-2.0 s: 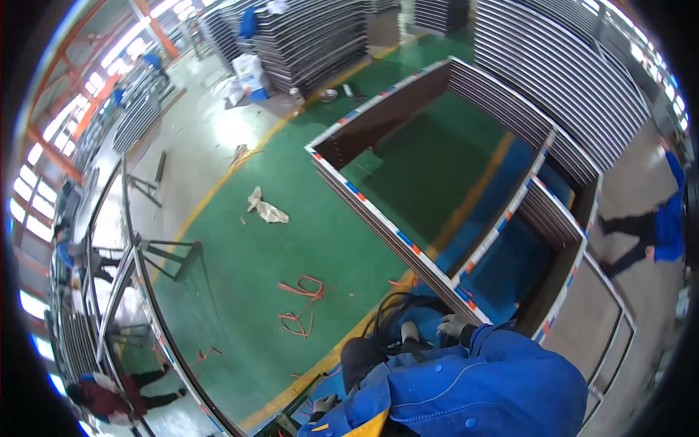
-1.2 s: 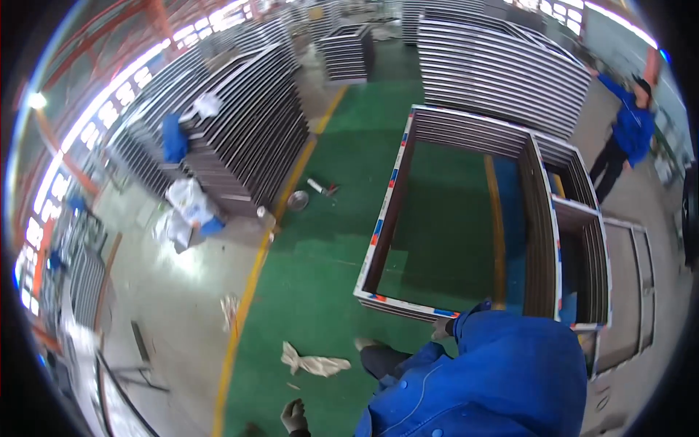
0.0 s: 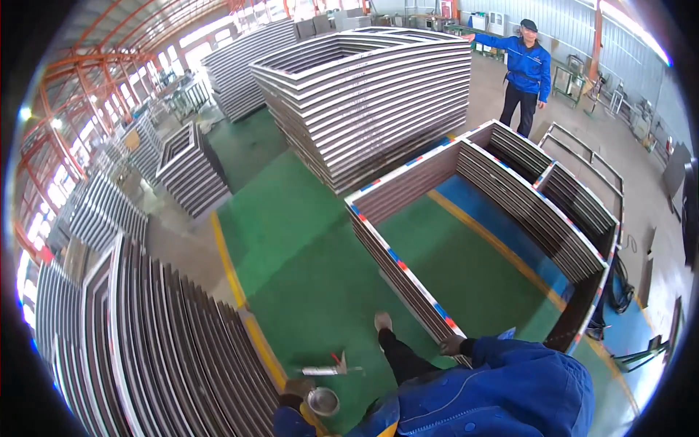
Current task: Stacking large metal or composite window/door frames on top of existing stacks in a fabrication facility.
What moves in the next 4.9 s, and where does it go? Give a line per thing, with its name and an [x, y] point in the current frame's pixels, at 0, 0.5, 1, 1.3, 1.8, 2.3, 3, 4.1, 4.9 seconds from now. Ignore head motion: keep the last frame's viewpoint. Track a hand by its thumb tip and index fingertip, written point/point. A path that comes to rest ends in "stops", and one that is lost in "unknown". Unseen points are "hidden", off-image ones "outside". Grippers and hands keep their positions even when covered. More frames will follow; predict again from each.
large brown window frame with white tape: [360, 47] [360, 47] [360, 47] [298, 52] [329, 57] [384, 56] [426, 84] [520, 231] [516, 271]
left hand: [313, 387]/[311, 385] [276, 168]/[274, 157] [305, 81]/[304, 72] [309, 90]/[311, 85] [338, 90]/[340, 86] [347, 98]/[358, 86] [340, 105]/[337, 95] [397, 223]/[406, 220] [387, 274]/[397, 272]
right hand: [437, 355]/[439, 348] [380, 234]/[382, 232] [371, 183]/[372, 183] [350, 161]/[352, 160] [343, 122]/[343, 120] [387, 115]/[396, 113] [446, 159]/[453, 147] [490, 316]/[490, 320] [466, 360]/[467, 364]

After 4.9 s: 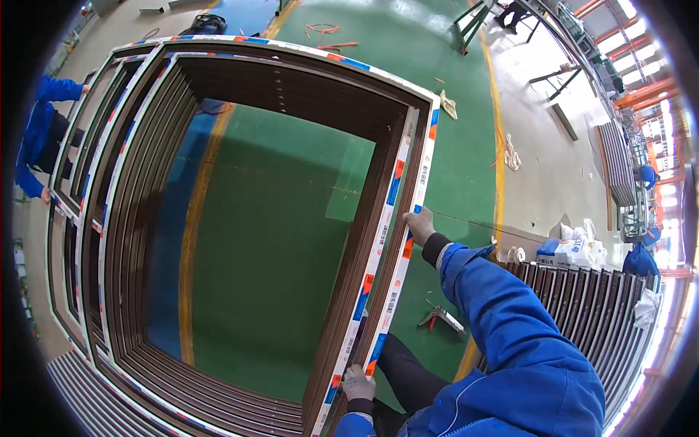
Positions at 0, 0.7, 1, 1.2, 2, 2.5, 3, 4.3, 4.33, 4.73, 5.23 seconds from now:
large brown window frame with white tape: [235, 213] [201, 246] [195, 250] [190, 257] [178, 302] [167, 359] [166, 418] [186, 382] [186, 368] [216, 305] [188, 311]
left hand: [371, 378]/[360, 372] [372, 362]/[363, 356] [370, 362]/[364, 357] [369, 365]/[365, 360] [330, 404]/[314, 404] outside outside outside outside/[321, 436] [349, 428]/[329, 419] [348, 428]/[332, 418]
right hand: [404, 215]/[406, 209] [406, 204]/[405, 194] [408, 203]/[408, 193] [411, 206]/[411, 195] [396, 250]/[395, 242] [376, 337]/[381, 335] [342, 385]/[339, 376] [377, 340]/[384, 335] [377, 336]/[382, 333] [374, 311]/[375, 310] [380, 314]/[380, 314]

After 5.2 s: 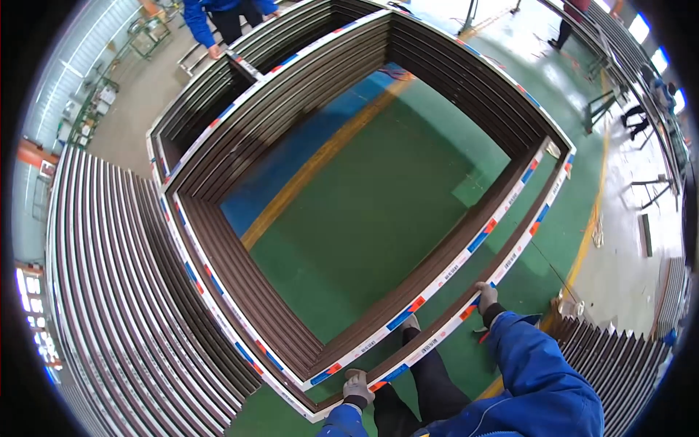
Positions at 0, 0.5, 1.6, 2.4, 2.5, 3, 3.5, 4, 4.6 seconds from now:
large brown window frame with white tape: [339, 180] [327, 178] [320, 182] [308, 201] [324, 198] [323, 200] [320, 200] [315, 198] [333, 163]
left hand: [370, 390]/[362, 373] [371, 389]/[363, 372] [317, 388]/[289, 386] [291, 387]/[285, 391] [299, 380]/[297, 384] [294, 378]/[295, 378] [294, 378]/[295, 377] [311, 393]/[311, 392] outside/[306, 433]
right hand: [478, 283]/[477, 285] [478, 282]/[479, 283] [471, 286]/[472, 287] [478, 283]/[479, 283] [487, 281]/[489, 282] [478, 290]/[480, 290] [473, 292]/[474, 293] [457, 326]/[459, 328] [347, 388]/[352, 373]

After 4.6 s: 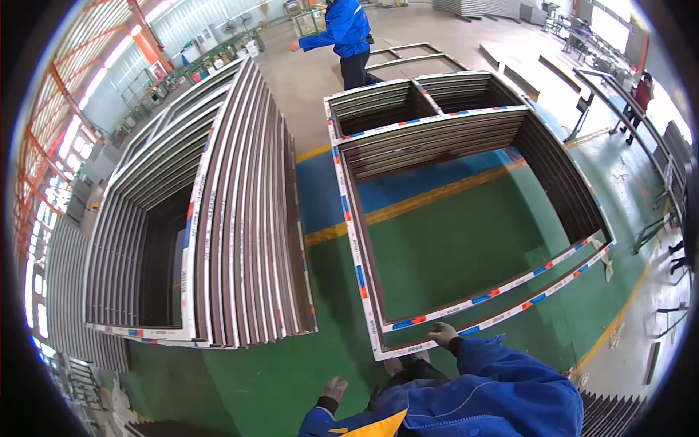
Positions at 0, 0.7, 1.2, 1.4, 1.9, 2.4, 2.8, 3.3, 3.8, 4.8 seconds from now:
large brown window frame with white tape: [158, 197] [130, 228] [134, 231] [129, 236] [174, 221] [351, 192] [380, 195] [491, 167] [550, 170] [523, 202]
left hand: [345, 382]/[345, 379] [162, 346]/[142, 327] [150, 335]/[140, 327] [152, 334]/[140, 327] [235, 345]/[216, 332] [358, 353]/[346, 333] [200, 356]/[193, 345] [299, 354]/[288, 345] [481, 331]/[477, 323] [487, 342]/[487, 332]
right hand: [428, 335]/[433, 328] [183, 357]/[159, 327] [190, 340]/[189, 330] [194, 336]/[194, 328] [360, 364]/[376, 347] [469, 300]/[441, 283] [519, 293]/[488, 277] [580, 254]/[564, 248] [592, 237]/[589, 238] [580, 276]/[580, 277]

